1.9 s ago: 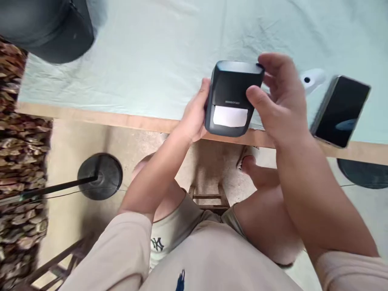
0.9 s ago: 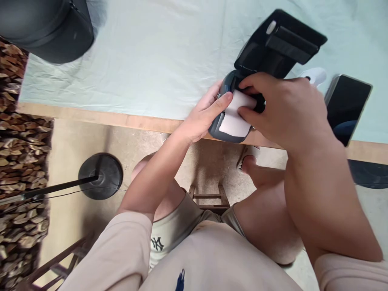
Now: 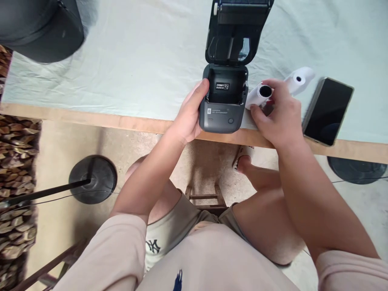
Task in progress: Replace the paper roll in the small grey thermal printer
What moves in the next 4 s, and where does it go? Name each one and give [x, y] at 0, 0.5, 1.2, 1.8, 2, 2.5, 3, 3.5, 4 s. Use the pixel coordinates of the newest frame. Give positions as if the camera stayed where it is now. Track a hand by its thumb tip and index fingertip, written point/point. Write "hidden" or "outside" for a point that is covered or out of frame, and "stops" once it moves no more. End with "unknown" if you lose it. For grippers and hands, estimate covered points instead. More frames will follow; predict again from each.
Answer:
small grey thermal printer: [225, 93] [225, 93] [226, 98] [230, 97] [230, 97] [223, 101] [223, 99] [228, 100] [228, 100]
white paper roll with narrow core: [298, 81] [294, 83] [235, 86] [231, 105] [231, 108] [218, 126] [216, 120] [229, 101] [291, 63]
left hand: [206, 72]/[227, 73] [205, 75]/[227, 74] [216, 80]/[224, 82] [220, 110]/[216, 74] [217, 111]/[213, 74] [216, 85]/[221, 83] [191, 82]/[205, 71] [212, 86]/[224, 75] [209, 85]/[217, 74]
right hand: [249, 110]/[258, 85] [272, 94]/[293, 69] [233, 95]/[228, 89] [272, 66]/[284, 53] [284, 52]/[279, 24] [217, 104]/[220, 73] [226, 115]/[224, 74] [220, 101]/[223, 74] [278, 87]/[293, 54]

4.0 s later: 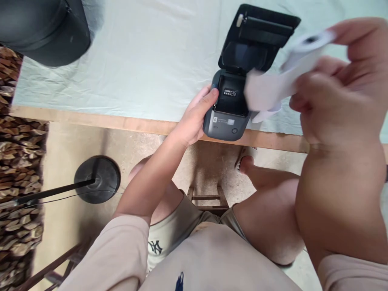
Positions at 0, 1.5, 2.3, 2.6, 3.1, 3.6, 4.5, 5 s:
small grey thermal printer: [232, 101] [232, 98] [232, 96] [233, 98] [233, 104] [229, 96] [230, 98] [226, 94]
white paper roll with wide black core: [267, 113] [307, 73] [233, 102] [234, 116] [227, 125] [224, 116] [279, 74] [262, 97]
white paper roll with narrow core: [297, 63] hidden hidden hidden [305, 90] stops
left hand: [212, 86]/[221, 75] [217, 82]/[227, 89] [229, 104]/[227, 79] [227, 119]/[210, 68] [219, 82]/[229, 82] [198, 77]/[226, 72] [214, 78]/[222, 86] [206, 73]/[220, 82]
right hand: [283, 87]/[298, 54] [288, 81]/[297, 57] [250, 106]/[252, 90] [294, 81]/[314, 28] [238, 105]/[248, 72] unknown

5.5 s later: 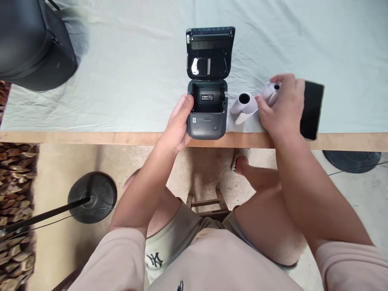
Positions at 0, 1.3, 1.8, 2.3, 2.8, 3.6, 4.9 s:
small grey thermal printer: [207, 103] [210, 103] [209, 109] [206, 113] [204, 108] [208, 107] [208, 112]
white paper roll with narrow core: [271, 93] [208, 109] [209, 126] [204, 130] [203, 123] [208, 117] [216, 105]
left hand: [186, 88]/[200, 95] [206, 105]/[201, 96] [208, 116]/[200, 91] [201, 99]/[204, 94] [182, 92]/[194, 96] [189, 83]/[201, 93] [201, 90]/[202, 98]
right hand: [252, 98]/[270, 85] [209, 116]/[212, 115] [218, 96]/[214, 71] [207, 111]/[201, 91] [216, 119]/[211, 90] [217, 106]/[210, 103] [218, 107]/[214, 100]

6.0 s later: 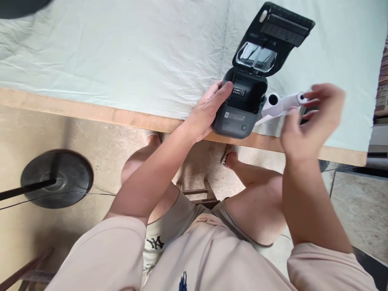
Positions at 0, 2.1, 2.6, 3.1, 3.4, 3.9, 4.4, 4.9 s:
white paper roll with wide black core: [270, 105] [240, 114] [232, 122] [236, 112] [236, 102] [276, 88] [275, 109] [271, 113]
white paper roll with narrow core: [290, 103] hidden [301, 99] [301, 99] [301, 99] [301, 99] [301, 99] [288, 100]
left hand: [227, 82]/[235, 89] [239, 116]/[234, 86] [229, 74]/[238, 83] [218, 77]/[228, 87] [232, 79]/[235, 88] stops

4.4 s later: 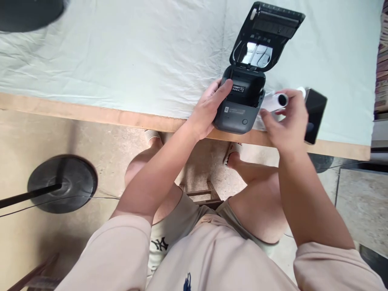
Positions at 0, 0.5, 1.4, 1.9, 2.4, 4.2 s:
small grey thermal printer: [241, 95] [241, 96] [240, 97] [239, 95] [239, 93] [233, 95]
white paper roll with narrow core: [301, 93] [287, 96] [263, 85] [244, 86] [242, 93] [223, 117]
left hand: [232, 77]/[237, 86] [232, 76]/[240, 82] [235, 80]/[236, 80] [237, 78]/[238, 83] [248, 82]/[234, 83] [208, 78]/[216, 86]
right hand: [256, 116]/[271, 99] [271, 101]/[292, 85] [250, 105]/[270, 69] [247, 98]/[244, 86] [252, 101]/[241, 109] [243, 104]/[236, 65]

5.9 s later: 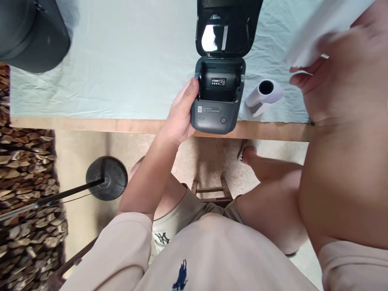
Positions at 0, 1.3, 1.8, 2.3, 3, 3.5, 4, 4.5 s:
small grey thermal printer: [218, 89] [221, 93] [217, 87] [223, 93] [215, 90] [225, 91] [225, 96] [216, 86]
white paper roll with wide black core: [262, 95] [233, 81] [216, 88] [222, 114] [212, 113] [226, 93] [228, 99] [298, 56]
white paper roll with narrow core: [324, 28] [309, 66] [309, 66] [309, 66] [309, 66] [309, 66] [309, 66] hidden
left hand: [202, 70]/[215, 82] [200, 83]/[211, 63] [201, 76]/[210, 67] [215, 90]/[204, 64] [188, 72]/[201, 65] [203, 73]/[212, 60] [212, 84]/[215, 70] [186, 77]/[209, 72]
right hand: [299, 44]/[315, 20] [239, 89]/[228, 72] [212, 101]/[214, 105] unknown

